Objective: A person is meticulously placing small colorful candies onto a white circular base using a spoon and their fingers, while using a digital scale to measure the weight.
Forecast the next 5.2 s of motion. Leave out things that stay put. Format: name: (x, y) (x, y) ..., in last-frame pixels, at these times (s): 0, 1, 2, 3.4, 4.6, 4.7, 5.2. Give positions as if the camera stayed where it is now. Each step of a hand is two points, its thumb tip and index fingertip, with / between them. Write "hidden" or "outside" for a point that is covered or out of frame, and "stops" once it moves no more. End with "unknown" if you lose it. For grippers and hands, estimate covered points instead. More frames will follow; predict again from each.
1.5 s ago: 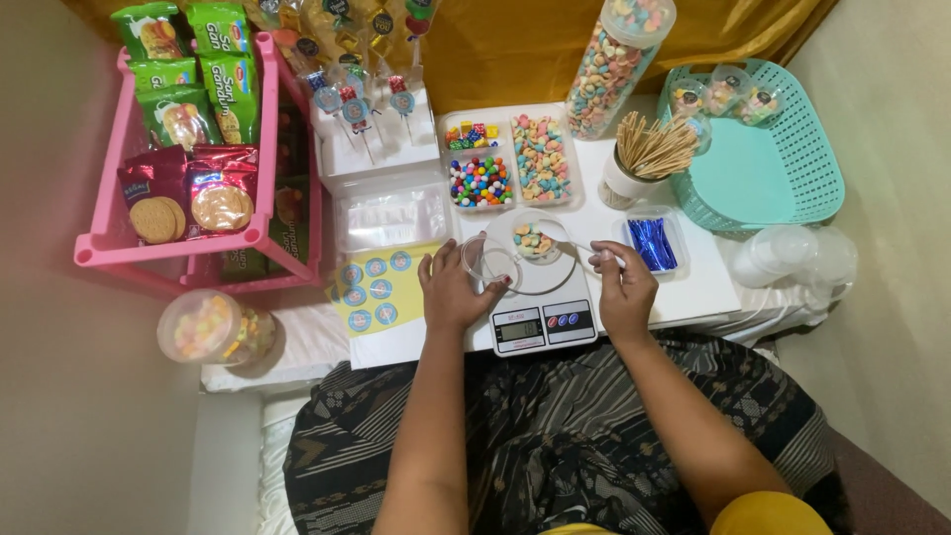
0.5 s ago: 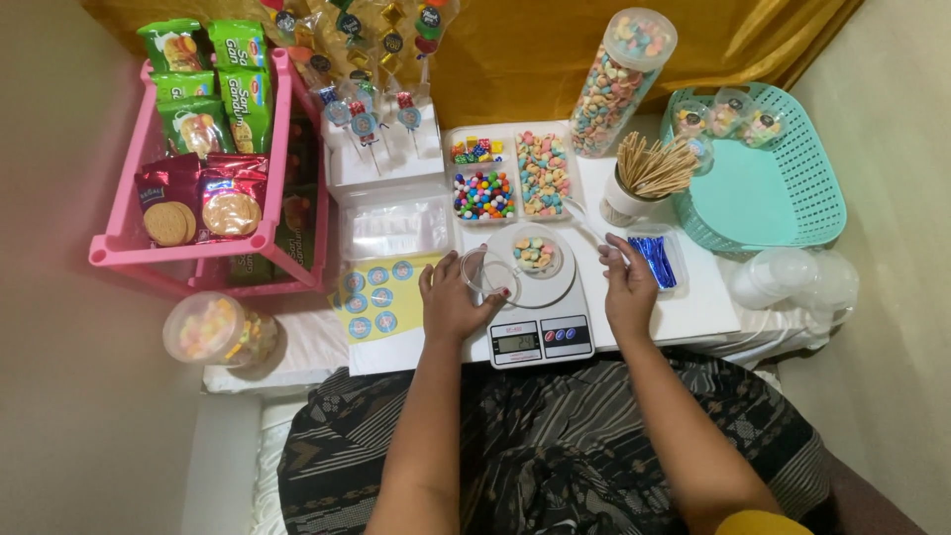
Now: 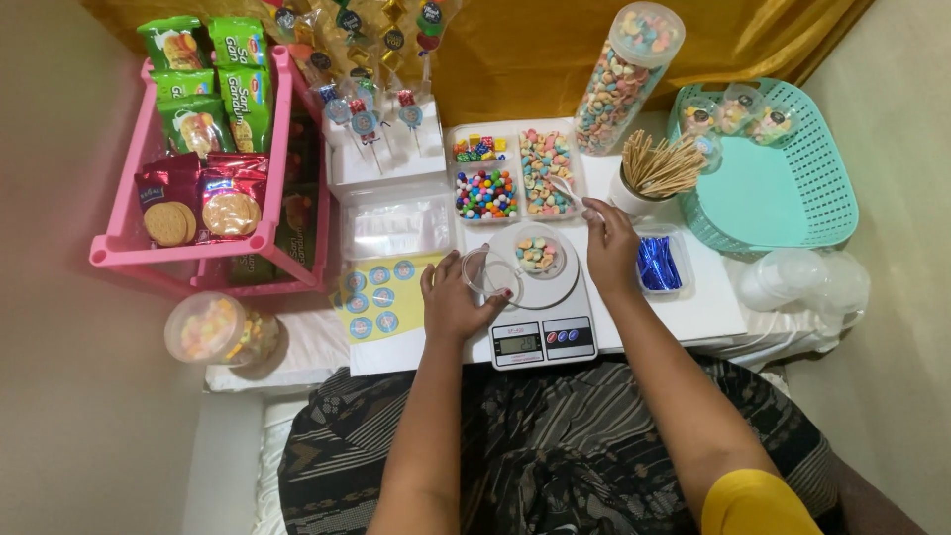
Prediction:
white plastic spoon: (574, 198) (567, 199) (553, 185) (582, 248) (586, 226) (582, 218) (558, 194)
right hand: (591, 214)/(582, 202) (600, 206)/(591, 200) (566, 192)/(558, 181) (623, 257)/(612, 249) (619, 239)/(607, 231) (611, 228)/(600, 220) (576, 201)/(568, 193)

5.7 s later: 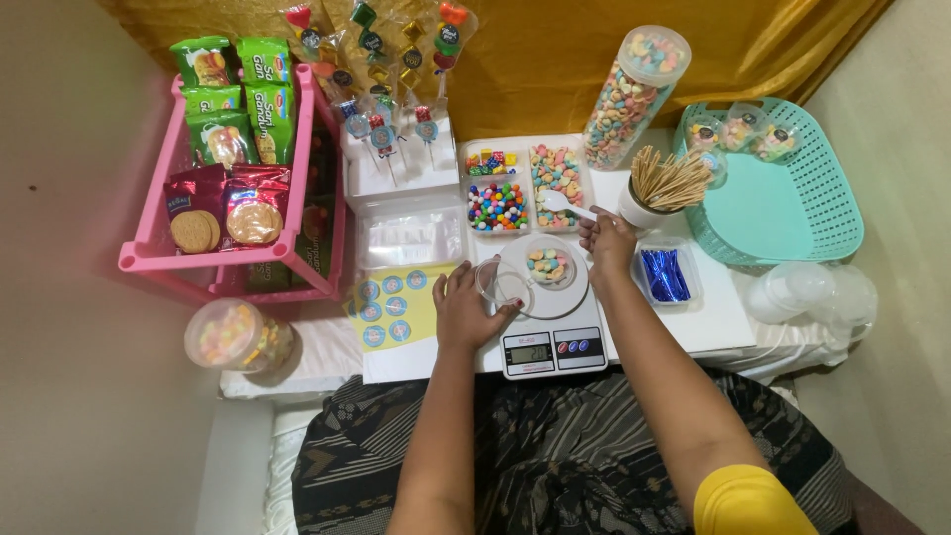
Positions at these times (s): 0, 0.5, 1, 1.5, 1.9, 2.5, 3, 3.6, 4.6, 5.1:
white plastic spoon: (571, 208) (567, 207) (586, 228) (580, 259) (580, 263) (581, 182) (571, 176) (572, 191) (573, 207) (572, 210)
right hand: (603, 217)/(596, 209) (602, 216)/(594, 209) (631, 242)/(621, 232) (614, 263)/(603, 257) (611, 266)/(599, 260) (602, 186)/(595, 179) (593, 177)/(585, 172) (605, 199)/(599, 193) (603, 215)/(598, 207) (604, 217)/(595, 211)

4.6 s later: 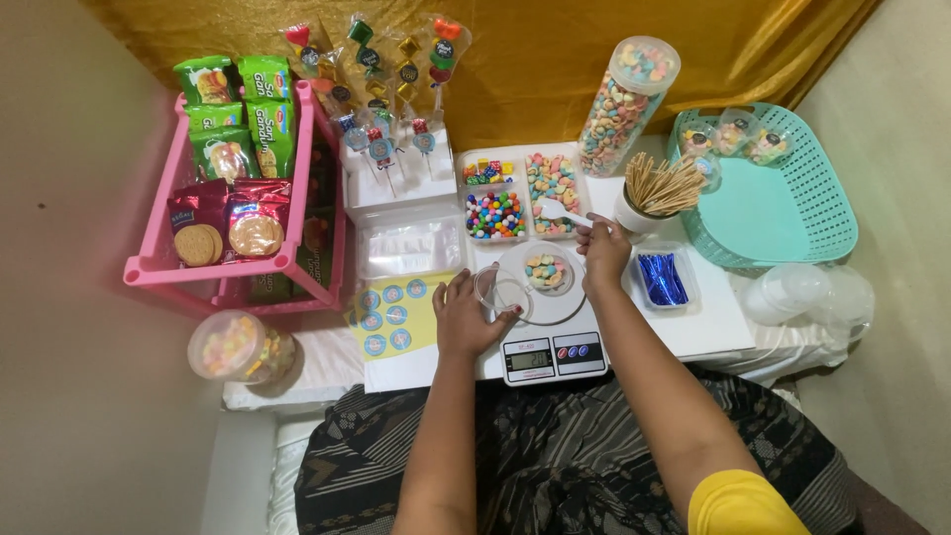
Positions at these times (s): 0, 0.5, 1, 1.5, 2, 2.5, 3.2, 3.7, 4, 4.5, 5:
white plastic spoon: (568, 215) (567, 218) (583, 227) (581, 275) (579, 281) (590, 229) (578, 224) (581, 214) (585, 225) (592, 232) (585, 262)
right hand: (597, 223)/(592, 215) (598, 225)/(589, 219) (622, 237)/(614, 230) (616, 279)/(604, 275) (613, 285)/(600, 281) (620, 239)/(611, 230) (594, 239)/(586, 227) (601, 224)/(594, 212) (614, 234)/(607, 227) (626, 243)/(619, 236) (623, 270)/(613, 264)

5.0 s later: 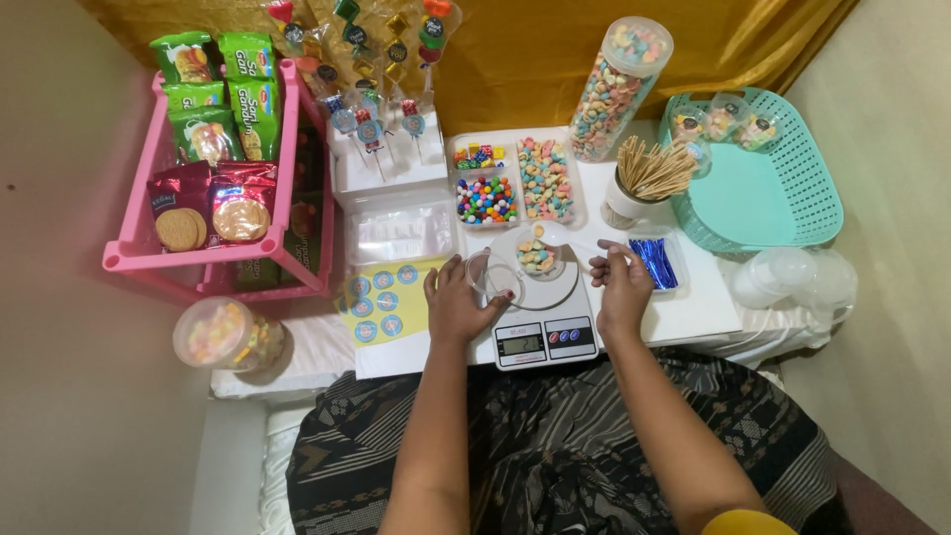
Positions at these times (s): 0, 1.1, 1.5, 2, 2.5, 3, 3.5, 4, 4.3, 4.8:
white plastic spoon: (575, 242) (590, 210) (572, 194) (568, 195) (564, 192) (578, 206) (583, 251) (581, 261) (580, 264) (594, 233)
right hand: (613, 251)/(603, 244) (619, 213)/(609, 206) (595, 198)/(585, 192) (599, 204)/(591, 196) (592, 201)/(587, 194) (614, 221)/(606, 211) (624, 256)/(613, 250) (610, 264)/(595, 261) (612, 266)/(596, 264) (628, 247)/(615, 237)

